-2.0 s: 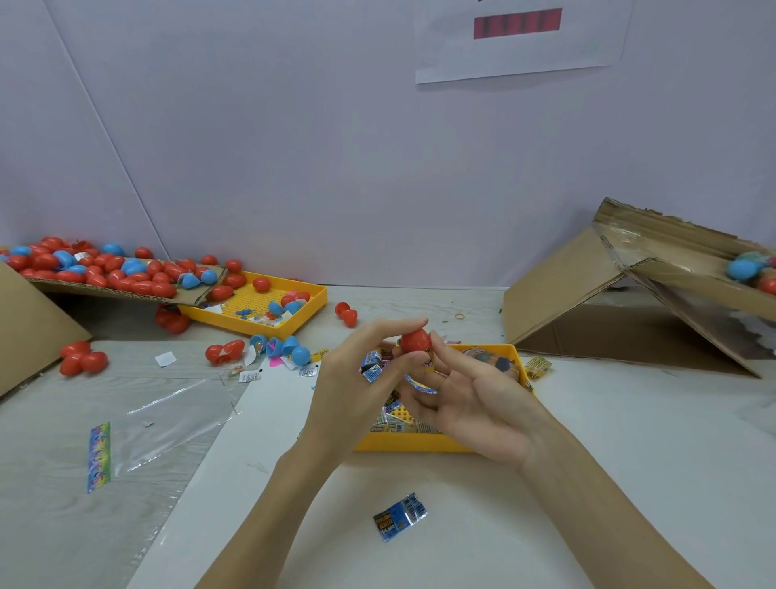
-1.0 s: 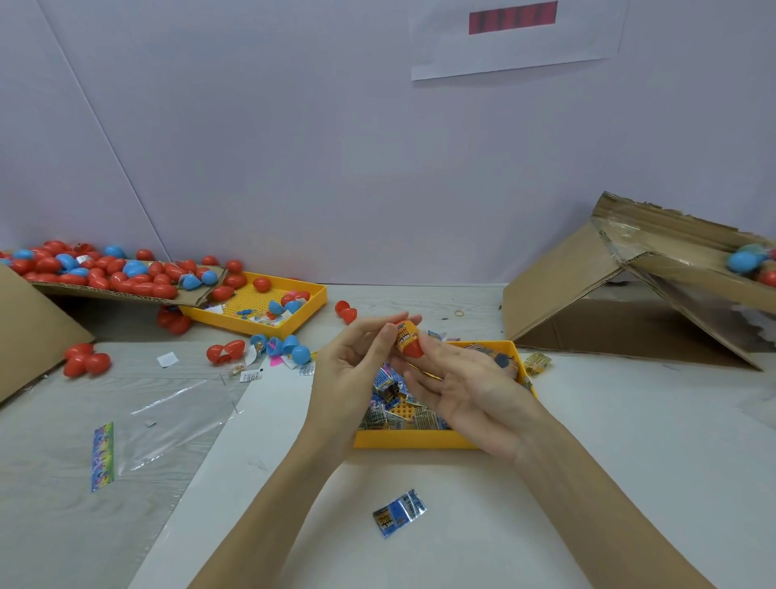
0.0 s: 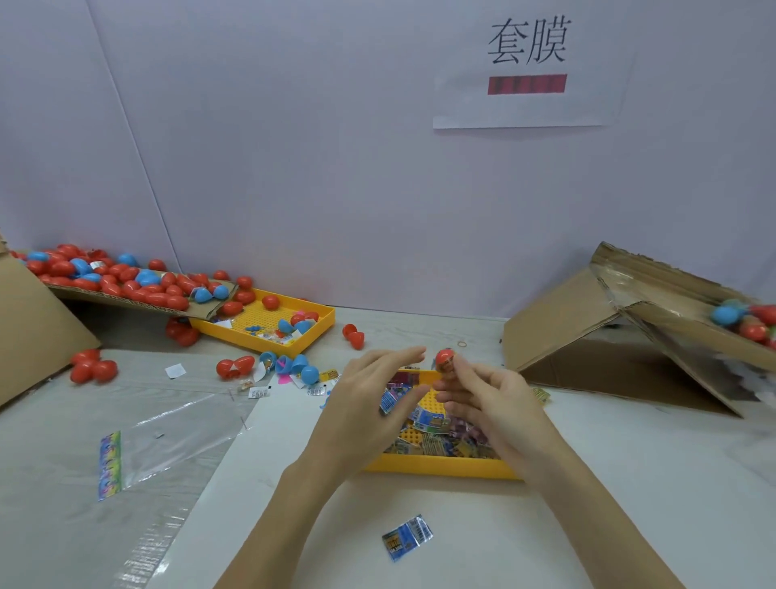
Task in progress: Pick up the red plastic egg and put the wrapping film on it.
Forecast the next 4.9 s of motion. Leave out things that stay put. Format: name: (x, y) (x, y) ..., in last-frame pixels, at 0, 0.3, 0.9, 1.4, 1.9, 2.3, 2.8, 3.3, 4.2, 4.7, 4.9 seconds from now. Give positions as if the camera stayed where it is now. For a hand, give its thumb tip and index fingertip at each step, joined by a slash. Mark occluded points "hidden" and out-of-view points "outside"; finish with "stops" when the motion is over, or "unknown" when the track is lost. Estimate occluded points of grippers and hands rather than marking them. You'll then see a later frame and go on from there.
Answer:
red plastic egg with orange printed film: (445, 361) (624, 252) hidden hidden hidden hidden hidden hidden hidden hidden hidden
red plastic egg: (270, 302) (270, 302) (270, 302) (308, 317) (356, 337) (405, 356) (428, 362) (426, 370) (424, 367) (399, 364) (402, 369)
blue printed wrapping film: hidden hidden hidden hidden hidden hidden hidden hidden hidden (437, 417) (436, 396)
left hand: (425, 386)/(423, 347) (418, 384)/(420, 358) (346, 345)/(358, 338) (288, 299)/(285, 295) (284, 296)/(282, 291) (420, 363)/(401, 347) (428, 374)/(424, 340) (425, 379)/(423, 349) (437, 379)/(426, 343) (391, 358)/(397, 347) (394, 361)/(401, 351)
right hand: (456, 353)/(435, 369) (628, 256)/(563, 248) (457, 361)/(445, 388) (444, 368)/(440, 397) (441, 369)/(438, 399) (439, 375)/(435, 395) (434, 370)/(422, 344) (436, 357)/(408, 369) (438, 362)/(416, 373) (429, 415)/(434, 410) (434, 402)/(443, 412)

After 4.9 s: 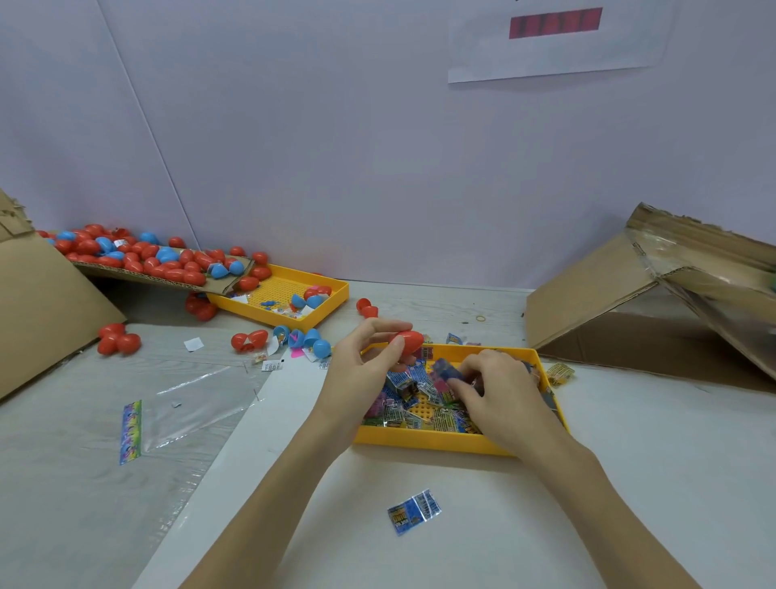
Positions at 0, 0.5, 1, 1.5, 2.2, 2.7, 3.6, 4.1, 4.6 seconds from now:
red plastic egg: (409, 342) (419, 360) (417, 358) (415, 363) (420, 354) (417, 355) (426, 343) (423, 344) (428, 336)
blue printed wrapping film: (447, 372) (452, 360) (448, 362) (442, 369) (438, 343) (441, 346) (444, 339) (441, 338) (444, 346)
left hand: (401, 334)/(409, 324) (431, 356)/(436, 339) (427, 352)/(432, 339) (429, 363)/(438, 351) (420, 337)/(430, 338) (424, 344)/(428, 328) (424, 337)/(428, 320) (415, 337)/(428, 315) (438, 346)/(436, 312)
right hand: (446, 378)/(454, 388) (458, 357)/(470, 392) (452, 360)/(474, 395) (442, 370)/(442, 400) (443, 348)/(452, 338) (451, 343)/(443, 351) (446, 343)/(446, 327) (441, 343)/(444, 329) (442, 339)/(430, 340)

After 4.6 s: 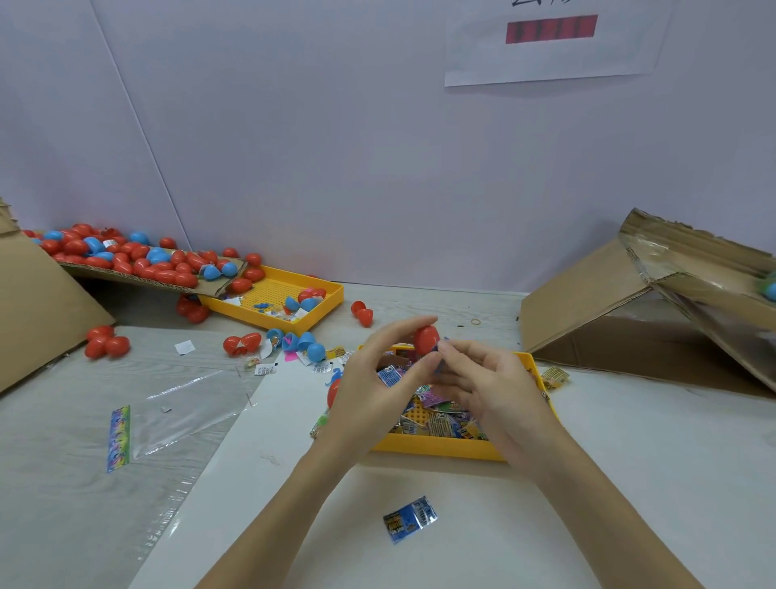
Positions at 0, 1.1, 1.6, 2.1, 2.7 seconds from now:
red plastic egg: (426, 341) (431, 339) (437, 351) (431, 368) hidden
left hand: (435, 351)/(433, 316) (425, 344)/(428, 310) (419, 343)/(425, 320) (415, 344)/(425, 325) (393, 331)/(409, 336)
right hand: (439, 344)/(426, 344) (442, 331)/(413, 342) (437, 336)/(416, 346) (438, 341)/(419, 381) (614, 261)/(556, 258)

